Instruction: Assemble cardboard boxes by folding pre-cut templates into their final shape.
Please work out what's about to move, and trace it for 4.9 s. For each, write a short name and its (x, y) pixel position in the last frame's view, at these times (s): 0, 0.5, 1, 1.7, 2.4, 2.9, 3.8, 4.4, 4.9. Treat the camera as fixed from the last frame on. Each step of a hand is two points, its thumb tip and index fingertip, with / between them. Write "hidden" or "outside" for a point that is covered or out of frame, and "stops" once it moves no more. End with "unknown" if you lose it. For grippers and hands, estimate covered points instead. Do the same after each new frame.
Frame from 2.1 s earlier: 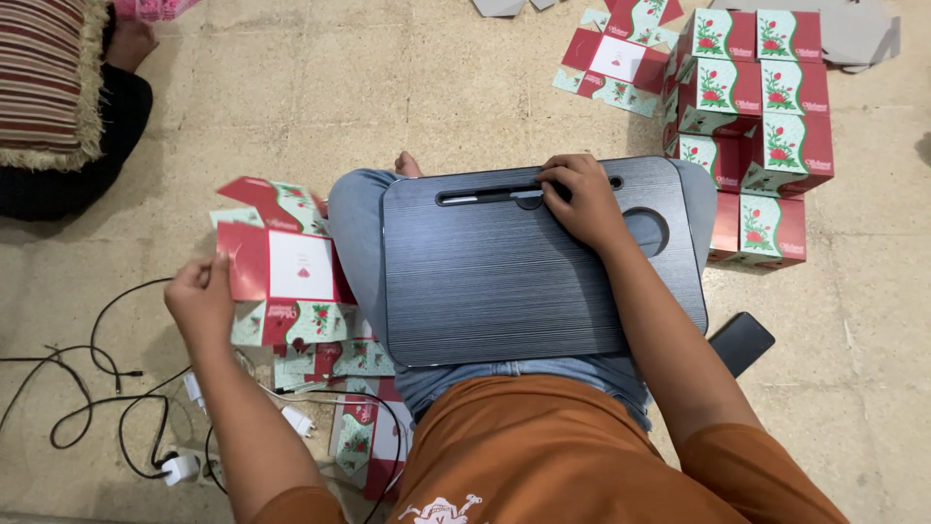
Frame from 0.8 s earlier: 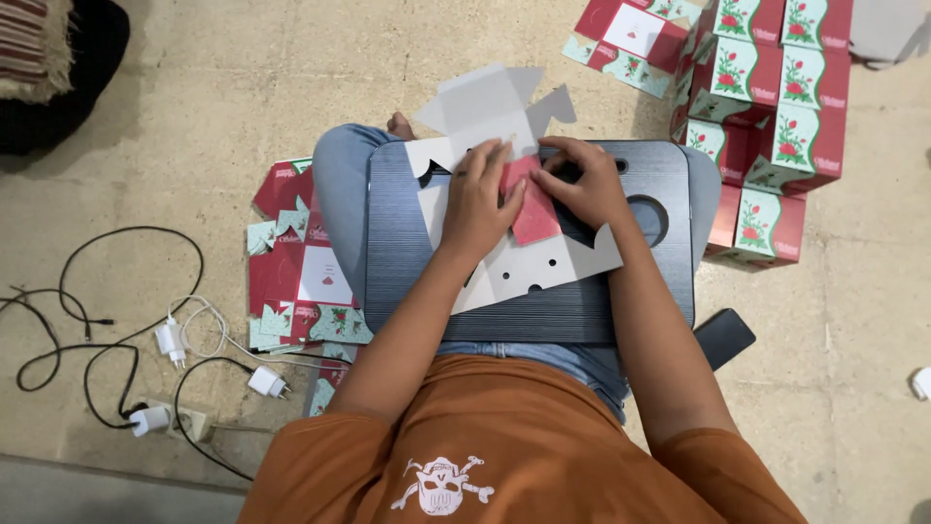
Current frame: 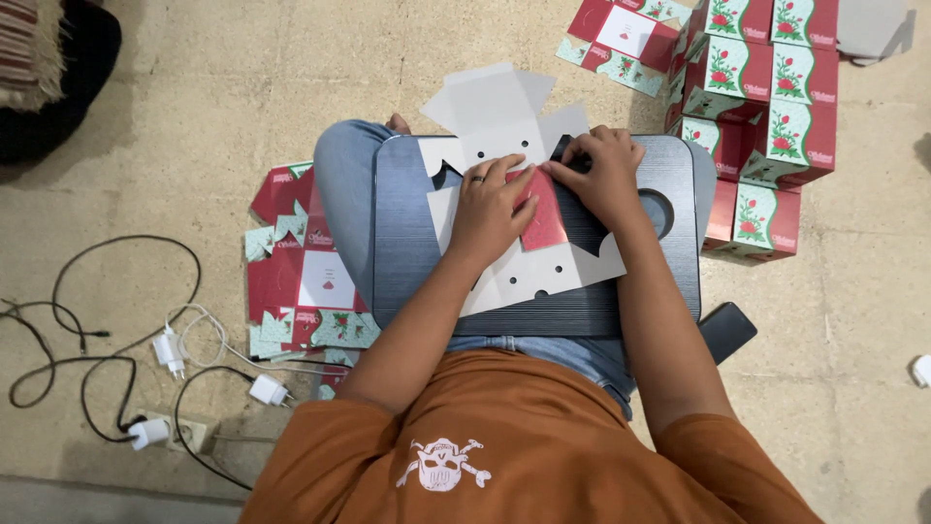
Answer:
left hand: (534, 197)/(533, 170) (542, 196)/(540, 171) (549, 197)/(545, 172) (543, 194)/(546, 176) (540, 193)/(543, 179) (543, 197)/(545, 178) (550, 209)/(559, 202) (572, 271)/(572, 204) (572, 261)/(572, 202)
right hand: (545, 168)/(567, 165) (559, 253)/(564, 189) (557, 186)/(578, 176) (558, 184)/(582, 181) (546, 176)/(582, 186) (561, 227)/(590, 215) (614, 258)/(606, 257) (571, 254)/(597, 254) (584, 250)/(622, 243)

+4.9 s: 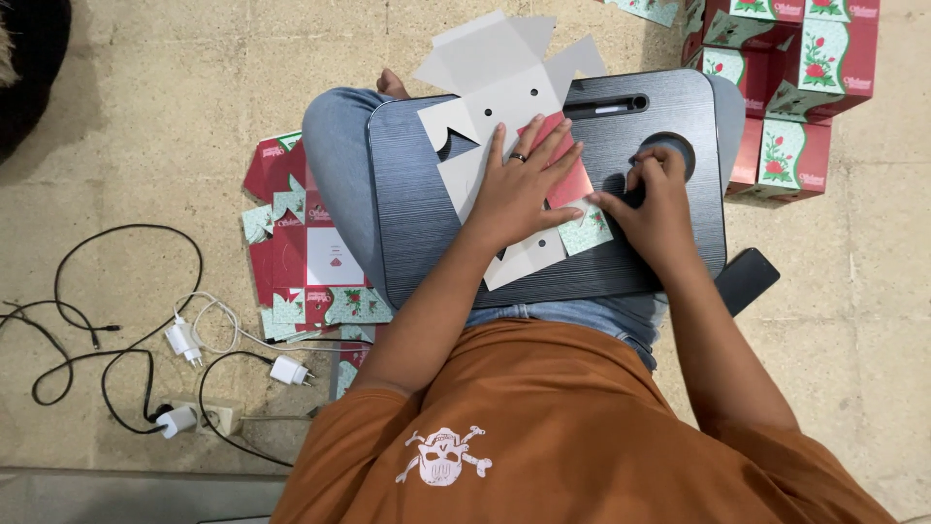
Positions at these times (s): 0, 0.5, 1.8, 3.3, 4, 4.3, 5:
red floral cardboard box template: (515, 148) (513, 148) (513, 150) (541, 156) (539, 155) stops
left hand: (581, 211)/(580, 146) (582, 210)/(578, 145) (580, 217)/(578, 148) (568, 139)/(561, 102) (567, 137)/(559, 103) (565, 138)/(559, 104) (567, 148)/(571, 109)
right hand: (594, 199)/(635, 189) (602, 228)/(637, 203) (601, 220)/(624, 198) (582, 101)/(596, 96) (588, 128)/(602, 104) (573, 89)/(601, 95) (567, 93)/(599, 103)

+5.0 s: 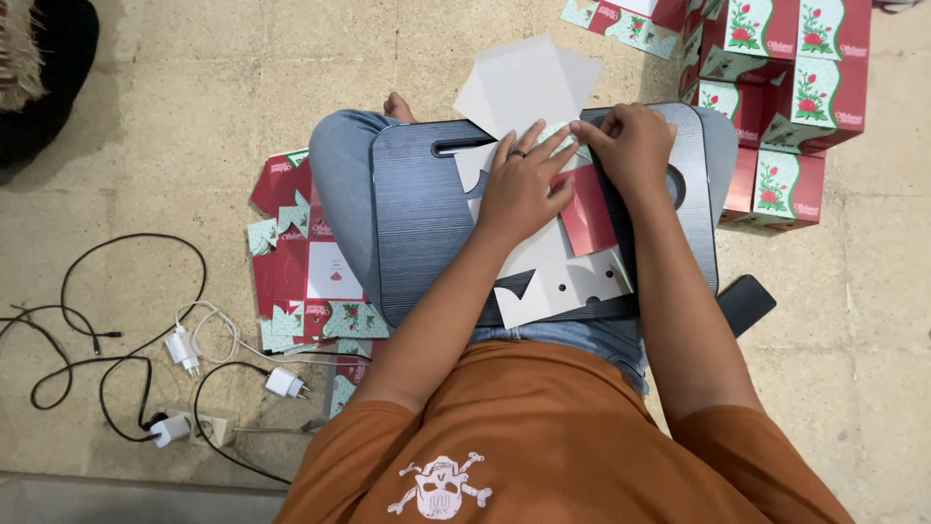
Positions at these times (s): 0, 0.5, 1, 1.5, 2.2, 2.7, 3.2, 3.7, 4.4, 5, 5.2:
red floral cardboard box template: (540, 183) (533, 196) (529, 203) (529, 201) (527, 208) (525, 203) (519, 207) stops
left hand: (571, 182)/(576, 146) (567, 199)/(553, 147) (518, 221)/(479, 181) (533, 218)/(515, 177) (525, 162)/(543, 146) (532, 158)/(548, 152) (546, 160)/(551, 154) (593, 192)/(598, 182) (589, 196)/(600, 194) (585, 187)/(595, 182) (585, 180)/(592, 173)
right hand: (573, 130)/(603, 140) (662, 116)/(655, 124) (732, 105)/(709, 106) (707, 105)/(692, 126) (672, 115)/(666, 137) (675, 213)/(685, 189) (626, 162)/(634, 152) (618, 171)/(641, 145) (615, 178)/(662, 123) (604, 190)/(655, 138) (618, 176)/(666, 129)

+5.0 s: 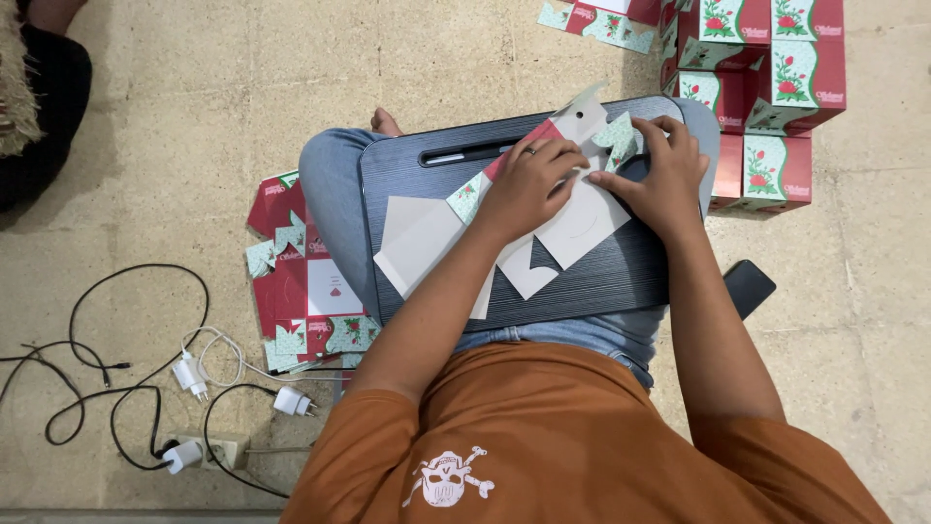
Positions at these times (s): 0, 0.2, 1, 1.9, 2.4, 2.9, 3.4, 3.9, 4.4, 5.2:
red floral cardboard box template: (506, 204) (507, 204) (511, 205) (511, 202) (508, 203) (510, 201) (509, 201) (507, 201) (536, 186) (541, 176)
left hand: (572, 180)/(581, 174) (570, 173)/(578, 164) (561, 186)/(566, 156) (556, 194)/(559, 159) (546, 188)/(552, 156) (548, 189)/(555, 154) (549, 187)/(556, 154) (548, 186)/(553, 154) (565, 157)/(574, 118) (549, 144)/(557, 111)
right hand: (591, 181)/(637, 126) (604, 166)/(647, 116) (618, 204)/(622, 163) (564, 195)/(597, 190) (539, 225)/(585, 193) (556, 201)/(592, 191) (580, 183)/(605, 189) (539, 220)/(586, 197) (590, 173)/(589, 165) (549, 214)/(586, 187)

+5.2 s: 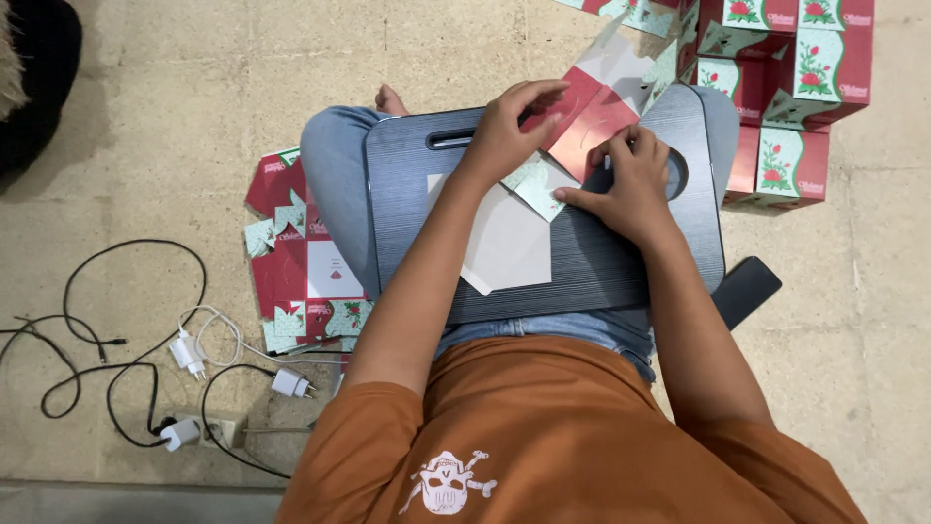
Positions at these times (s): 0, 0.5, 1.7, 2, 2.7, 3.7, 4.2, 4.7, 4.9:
left hand: (560, 122)/(570, 88) (560, 168)/(565, 111) (565, 163)/(562, 111) (559, 150)/(559, 109) (548, 137)/(554, 110) stops
right hand: (556, 197)/(596, 170) (544, 213)/(581, 132) (560, 184)/(579, 140) (561, 183)/(579, 137) (559, 183)/(578, 138) (563, 255)/(571, 167) (514, 266)/(563, 165) (522, 247)/(544, 174) (545, 211)/(552, 170)

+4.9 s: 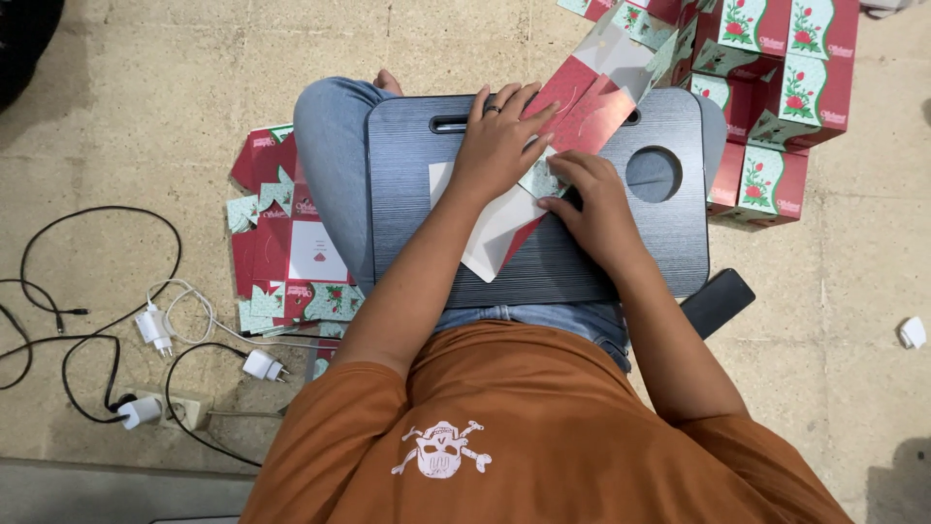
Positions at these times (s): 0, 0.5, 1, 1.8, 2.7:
red floral cardboard box template: (553, 143) (556, 147) (557, 141) (498, 149) (486, 161)
left hand: (550, 134)/(557, 105) (550, 136)/(559, 106) (555, 140)/(576, 106) (510, 154)/(489, 131) (545, 155)/(543, 120)
right hand: (540, 202)/(550, 161) (543, 204)/(546, 172) (501, 267)/(530, 183) (597, 193)/(582, 167) (621, 209)/(623, 145)

